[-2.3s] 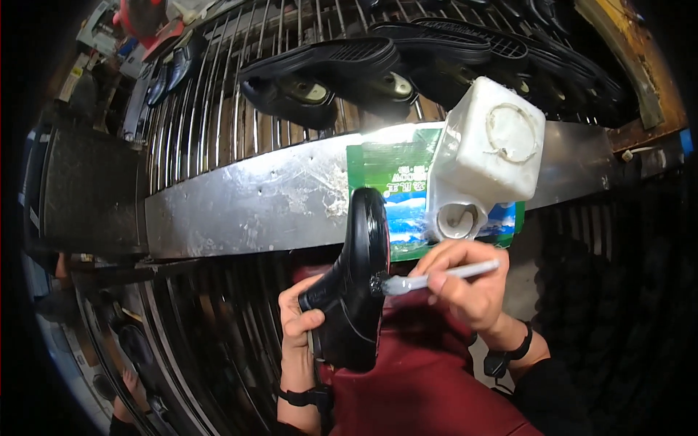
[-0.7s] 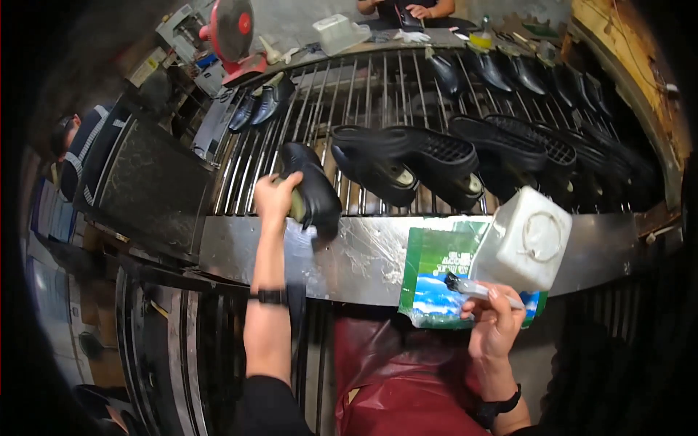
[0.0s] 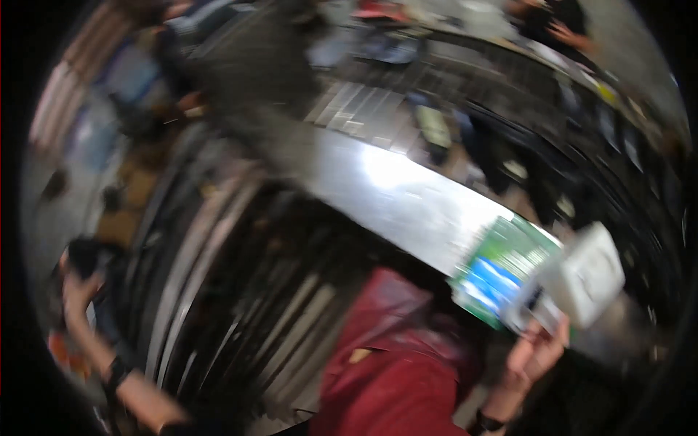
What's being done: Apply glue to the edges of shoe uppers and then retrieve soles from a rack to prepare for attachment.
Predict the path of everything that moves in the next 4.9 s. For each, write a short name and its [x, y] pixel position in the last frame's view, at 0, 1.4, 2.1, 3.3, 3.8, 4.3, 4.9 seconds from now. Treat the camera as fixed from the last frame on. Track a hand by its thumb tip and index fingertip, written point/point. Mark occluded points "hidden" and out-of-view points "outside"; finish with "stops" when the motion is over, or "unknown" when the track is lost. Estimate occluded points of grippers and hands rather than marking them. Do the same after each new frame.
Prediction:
white glue brush: [539, 319] [468, 278] [402, 388] [507, 300] [523, 333] [479, 341] [441, 368]
black shoe upper on last: [89, 272] [402, 295] [406, 295] [439, 196] [424, 305] [425, 306] [423, 280]
left hand: [90, 267]/[71, 245] [396, 291]/[399, 283] [404, 283]/[411, 267] [419, 235]/[424, 194] [394, 318]/[407, 286] [396, 301]/[420, 288] [401, 263]/[418, 268]
right hand: [566, 319]/[560, 311] [462, 272]/[460, 271] [395, 395]/[398, 379] [498, 302]/[501, 297] [541, 327]/[531, 329] [480, 338]/[476, 338] [425, 369]/[438, 360]

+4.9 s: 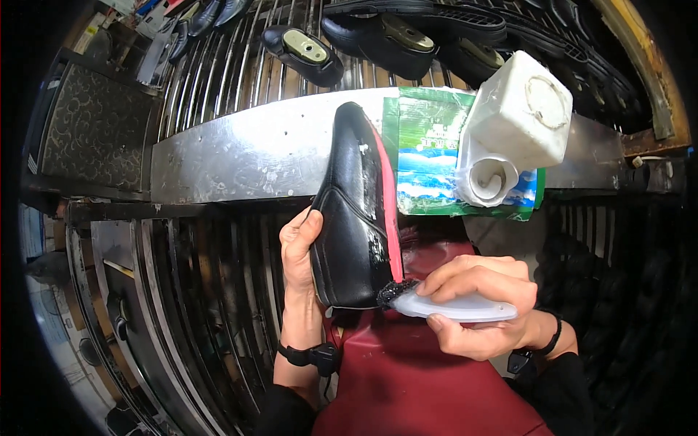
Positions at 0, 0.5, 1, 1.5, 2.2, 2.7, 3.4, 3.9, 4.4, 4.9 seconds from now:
white glue brush: [449, 304] [471, 199] [480, 164] [474, 151] [510, 182] [503, 193] [394, 171] [410, 211] [446, 274] [473, 289]
black shoe upper on last: [354, 213] [350, 199] [257, 77] [272, 58] stops
black shoe upper on last: hidden hidden hidden hidden hidden [179, 298] [345, 239] [347, 236] [352, 239] [359, 223]
left hand: [316, 211]/[340, 204] [309, 199]/[331, 179] [243, 66]/[231, 73] [204, 113]/[191, 124] outside [232, 336]/[212, 323] [338, 236]/[336, 233] [338, 228]/[337, 224] [337, 229]/[336, 211] [317, 200]/[323, 165]
right hand: [432, 317]/[439, 297] [465, 216]/[446, 185] [499, 153]/[486, 159] [499, 142]/[485, 147] [520, 175]/[514, 173] [508, 184]/[501, 185] [386, 166]/[385, 166] [406, 207]/[403, 206] [440, 286]/[435, 277] [464, 306]/[463, 284]

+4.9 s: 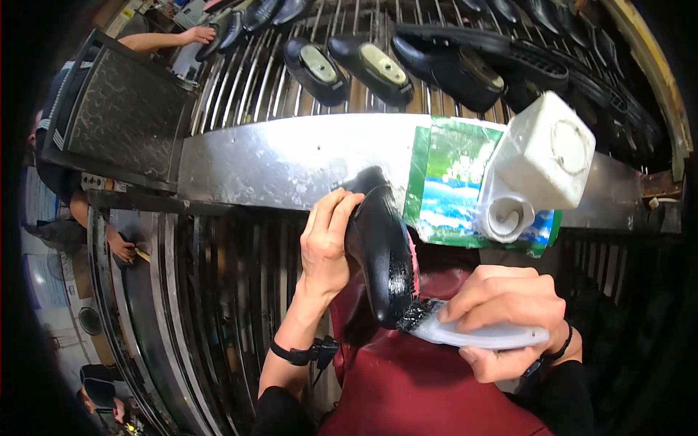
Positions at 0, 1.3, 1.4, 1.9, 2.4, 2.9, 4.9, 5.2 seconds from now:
white glue brush: [474, 329] [507, 220] [503, 237] [446, 346] [475, 326] [476, 200] [509, 236] [448, 246]
black shoe upper on last: [382, 251] [403, 263] [399, 261] [387, 241] [381, 231] [325, 194] [298, 81] [298, 81]
black shoe upper on last: hidden hidden hidden hidden hidden hidden [239, 297] [369, 260]
left hand: [345, 224]/[355, 194] [373, 299]/[379, 249] [370, 295]/[377, 246] [359, 253]/[379, 226] [340, 234]/[368, 217] [295, 202]/[300, 183] [241, 303]/[231, 297] [358, 261]/[358, 251]
right hand: [465, 342]/[467, 325] [519, 211]/[511, 218] [510, 228]/[504, 235] [435, 348]/[442, 336] [465, 340]/[460, 324] [494, 199]/[481, 196] [520, 227]/[511, 227] [459, 234]/[452, 234]

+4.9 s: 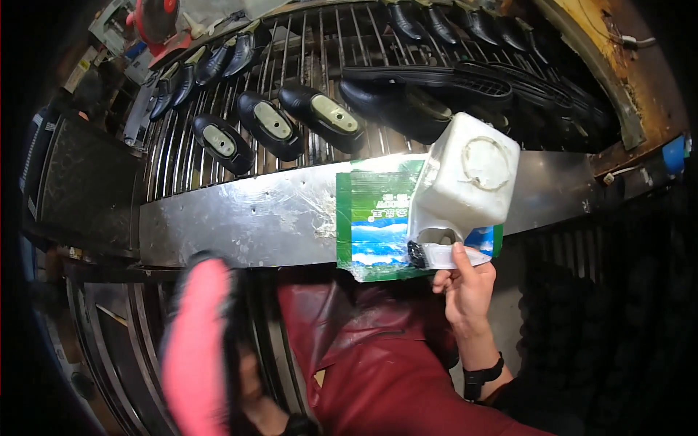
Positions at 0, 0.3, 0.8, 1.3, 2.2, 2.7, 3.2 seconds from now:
white glue brush: [447, 256] [384, 280] [342, 209] [385, 383] [393, 303] [464, 256] [438, 245]
black shoe upper on last: [203, 347] [314, 300] [314, 300] [313, 301] [300, 259] [289, 233] [345, 306]
left hand: [205, 352]/[196, 348] [305, 302]/[301, 293] [306, 303]/[303, 296] [303, 294]/[296, 281] [294, 259]/[269, 212] [281, 284]/[268, 243] [323, 347]/[317, 304]
right hand: [456, 245]/[449, 246] [391, 265]/[385, 265] [332, 205]/[334, 208] [376, 391]/[370, 378] [377, 314]/[371, 302] [461, 249]/[460, 246] [456, 232]/[449, 236]

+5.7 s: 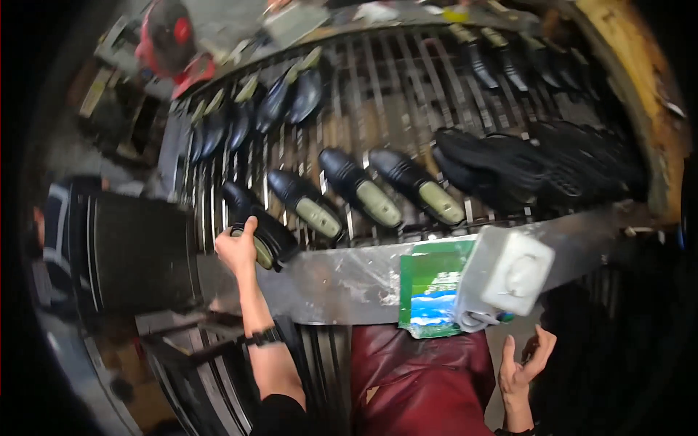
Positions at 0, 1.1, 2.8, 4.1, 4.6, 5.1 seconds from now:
black shoe upper on last: [260, 226] hidden [275, 216] stops
black rubber sole: hidden hidden [614, 390] [562, 257] [432, 211] [368, 191]
black rubber sole: hidden hidden [629, 380] [577, 249] [571, 204] [421, 172]
black rubber sole: hidden hidden [588, 293] hidden hidden [565, 246]

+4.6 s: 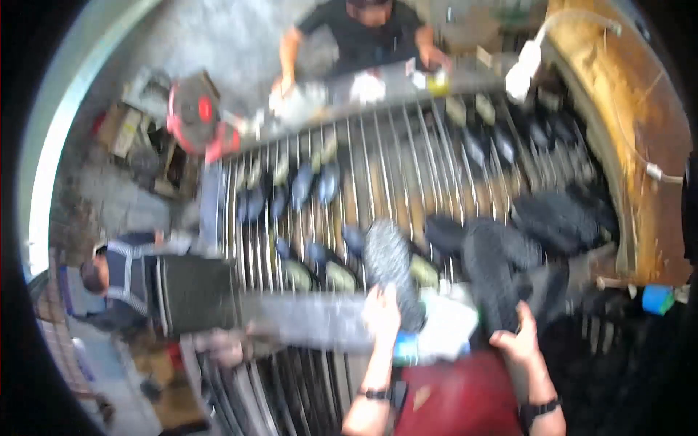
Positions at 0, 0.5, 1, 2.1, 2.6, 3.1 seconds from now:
black rubber sole: [392, 270] [357, 247] [365, 242] stops
black rubber sole: [492, 275] [387, 241] [400, 239] stops
black rubber sole: hidden [499, 299] [499, 299] [288, 271] [288, 255] [282, 265]
black rubber sole: [559, 278] [559, 278] [559, 278] [369, 256] [317, 250] [307, 272]
left hand: [389, 289]/[379, 288] [353, 250]/[352, 262] [452, 296]/[449, 287] [292, 271]/[288, 270] [291, 255]/[292, 258] [356, 362]/[358, 358]
right hand: [481, 340]/[496, 304] [397, 275]/[417, 245] [532, 297]/[547, 287] [363, 298]/[377, 265] [327, 282]/[341, 248] [439, 290]/[440, 267]

